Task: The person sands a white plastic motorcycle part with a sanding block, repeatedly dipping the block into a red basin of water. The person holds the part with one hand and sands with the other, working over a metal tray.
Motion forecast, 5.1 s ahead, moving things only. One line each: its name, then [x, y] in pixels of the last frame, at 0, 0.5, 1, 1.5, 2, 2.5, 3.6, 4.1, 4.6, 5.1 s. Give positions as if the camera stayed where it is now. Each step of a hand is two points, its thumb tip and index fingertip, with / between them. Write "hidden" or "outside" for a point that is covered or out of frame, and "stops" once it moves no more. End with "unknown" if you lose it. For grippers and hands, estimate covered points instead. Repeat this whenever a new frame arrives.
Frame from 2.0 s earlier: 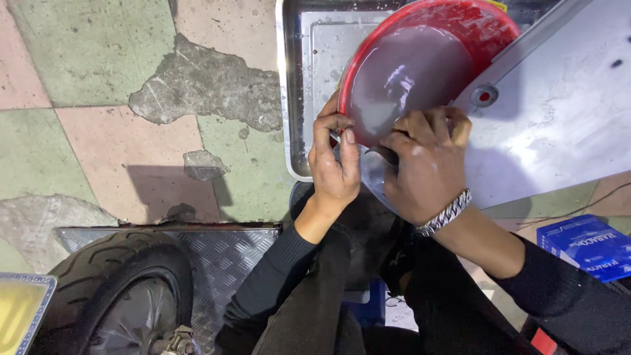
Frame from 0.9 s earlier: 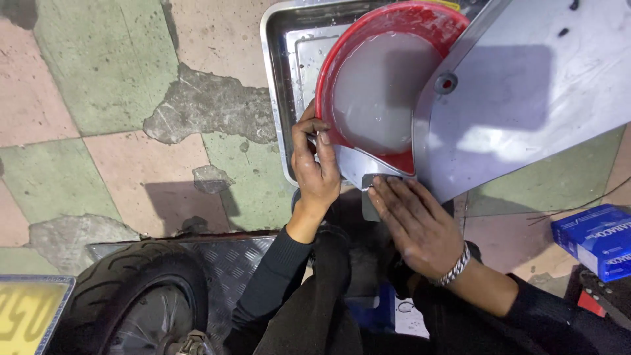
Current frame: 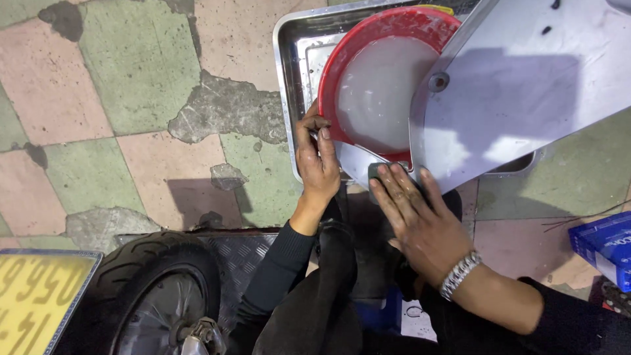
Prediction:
dark gray sanding block: [385, 177] [375, 164] [375, 159] [384, 170] [376, 172] [392, 176] [387, 160] [395, 169] [390, 158] [397, 173]
right hand: [390, 238]/[371, 182] [382, 226]/[365, 169] [382, 213]/[363, 163] [399, 218]/[366, 177] [380, 229]/[358, 181] [409, 224]/[376, 190] [390, 215]/[369, 172] [394, 222]/[377, 175] [392, 215]/[372, 169] [405, 226]/[381, 179]

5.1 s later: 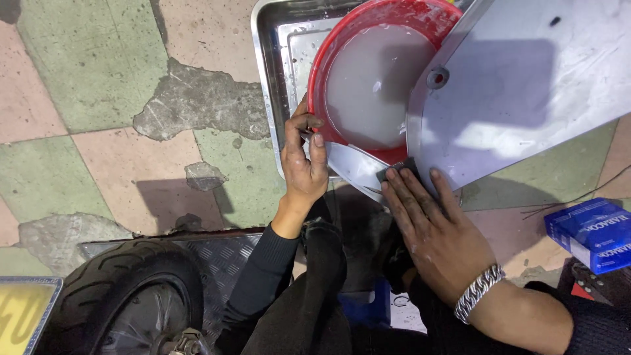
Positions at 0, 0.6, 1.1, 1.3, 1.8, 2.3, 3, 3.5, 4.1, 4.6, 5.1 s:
white plastic motorcycle fairing panel: [516, 76] [517, 73] [517, 77] [519, 77] [518, 76] [519, 75] [515, 77] [516, 83] [520, 78] [521, 81] [527, 69]
dark gray sanding block: [397, 175] [386, 154] [382, 165] [390, 173] [388, 160] [384, 156] [384, 153] [383, 153] [375, 134] [366, 115] [391, 210]
left hand: [314, 134]/[318, 122] [315, 134]/[318, 121] [316, 133]/[318, 123] [314, 134]/[318, 124] [315, 134]/[317, 122] [315, 133]/[317, 121] [314, 135]/[316, 121] [314, 136]/[314, 121] [314, 135]/[317, 121] [315, 133]/[317, 121] [324, 108]/[318, 107]
right hand: [406, 230]/[381, 181] [397, 212]/[367, 169] [390, 222]/[360, 182] [390, 227]/[364, 185] [383, 212]/[362, 170] [371, 208]/[351, 166] [377, 208]/[357, 166] [382, 188]/[363, 161] [356, 76]/[349, 81] [362, 120]/[356, 120] [375, 219]/[368, 185]

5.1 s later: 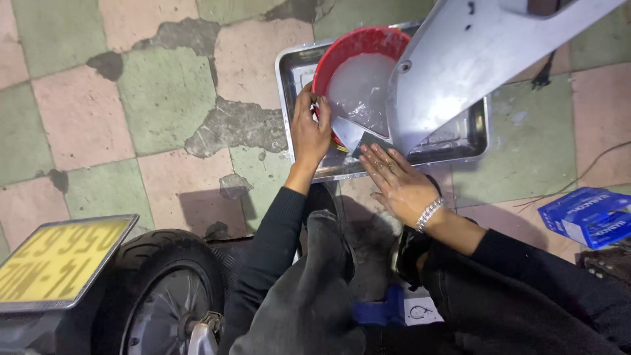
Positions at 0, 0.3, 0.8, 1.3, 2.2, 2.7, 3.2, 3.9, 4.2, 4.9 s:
white plastic motorcycle fairing panel: [458, 59] [466, 61] [458, 73] [538, 119] [573, 127] [546, 122] [535, 133] [519, 140] [522, 127] [514, 106]
dark gray sanding block: [370, 147] [375, 159] [386, 169] [386, 169] [361, 96] [383, 119] [402, 130] [390, 152] [384, 153] [380, 134]
left hand: [324, 99]/[320, 103] [331, 95]/[317, 93] [334, 86]/[319, 74] [387, 71]/[380, 54] [356, 104]/[360, 93] [393, 116]/[387, 102] [406, 127]/[399, 97] [386, 143]/[379, 134] [379, 144]/[372, 132] [376, 128]/[368, 117]
right hand: [370, 195]/[361, 159] [373, 195]/[360, 159] [401, 155]/[411, 143] [424, 144]/[426, 146] [443, 126]/[468, 120] [448, 112]/[458, 114] [437, 145]/[440, 150] [419, 137]/[412, 113] [418, 133]/[409, 108] [415, 137]/[404, 92]

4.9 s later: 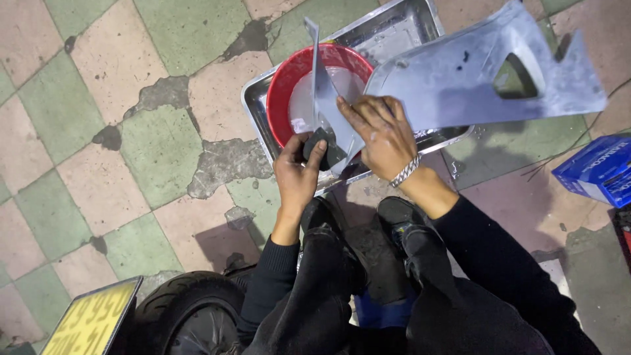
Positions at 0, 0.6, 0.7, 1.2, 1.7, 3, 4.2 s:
white plastic motorcycle fairing panel: [449, 84] [453, 86] [456, 89] [443, 101] [459, 99] [461, 95] [459, 93]
dark gray sanding block: [325, 149] [321, 131] [319, 132] [324, 118] [321, 121] [325, 108] [325, 101]
left hand: [324, 143]/[315, 134] [321, 127]/[314, 115] [321, 129]/[313, 116] [319, 111]/[311, 113] [317, 110]/[313, 113] [322, 105]/[320, 99] [318, 95]/[315, 93]
right hand: [369, 138]/[339, 102] [329, 156]/[346, 83] [325, 155]/[347, 88] [322, 156]/[347, 87] [323, 157]/[349, 90] [334, 140]/[351, 88] [332, 144]/[348, 90]

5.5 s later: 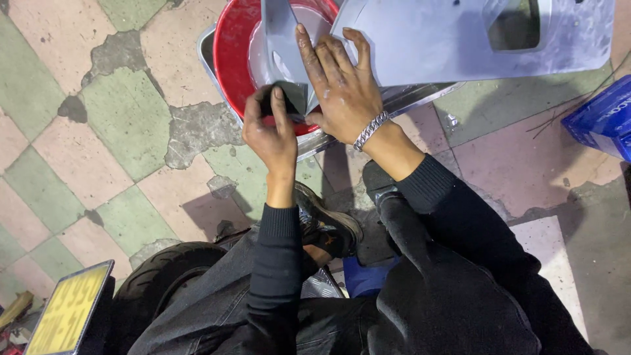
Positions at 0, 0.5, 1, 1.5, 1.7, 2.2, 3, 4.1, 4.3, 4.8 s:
dark gray sanding block: [289, 99] [287, 81] [289, 77] [287, 78] [287, 89] [285, 86] [287, 88] [293, 86] [294, 122] [301, 104]
left hand: [273, 91]/[270, 89] [276, 75]/[267, 98] [272, 66]/[266, 76] [270, 66]/[267, 67] [270, 75]/[264, 65] [269, 70]/[266, 72] [271, 78]/[266, 88] [275, 80]/[269, 107] [290, 107]/[277, 100] [294, 91]/[268, 109]
right hand: [303, 125]/[302, 31] [304, 128]/[301, 37] [302, 129]/[301, 33] [305, 126]/[300, 34] [308, 124]/[300, 34] [305, 127]/[301, 33] [303, 127]/[300, 34] [305, 127]/[301, 33] [313, 118]/[300, 36] [324, 110]/[301, 33]

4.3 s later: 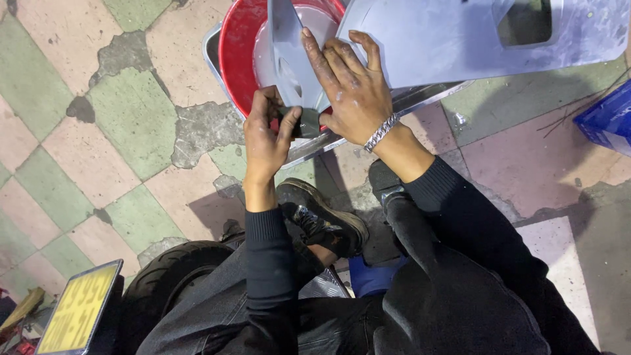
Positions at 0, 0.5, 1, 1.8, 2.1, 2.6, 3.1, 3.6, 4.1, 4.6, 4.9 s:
dark gray sanding block: [302, 122] [309, 104] [306, 110] [300, 87] [286, 75] [292, 96] [289, 85] [286, 93] [295, 95] [277, 120] [291, 105]
left hand: [298, 108]/[285, 100] [302, 91]/[276, 109] [301, 94]/[278, 114] [301, 93]/[292, 86] [289, 86]/[288, 99] [296, 101]/[281, 108] [304, 105]/[294, 97] [284, 97]/[269, 94] [315, 95]/[285, 94] [290, 122]/[273, 122] [300, 112]/[289, 105]
right hand: [320, 118]/[308, 36] [332, 109]/[309, 33] [325, 114]/[309, 33] [314, 121]/[310, 32] [315, 124]/[311, 34] [313, 125]/[312, 35] [314, 122]/[310, 33] [314, 125]/[311, 34] [323, 109]/[310, 35] [316, 122]/[310, 35] [319, 113]/[310, 36]

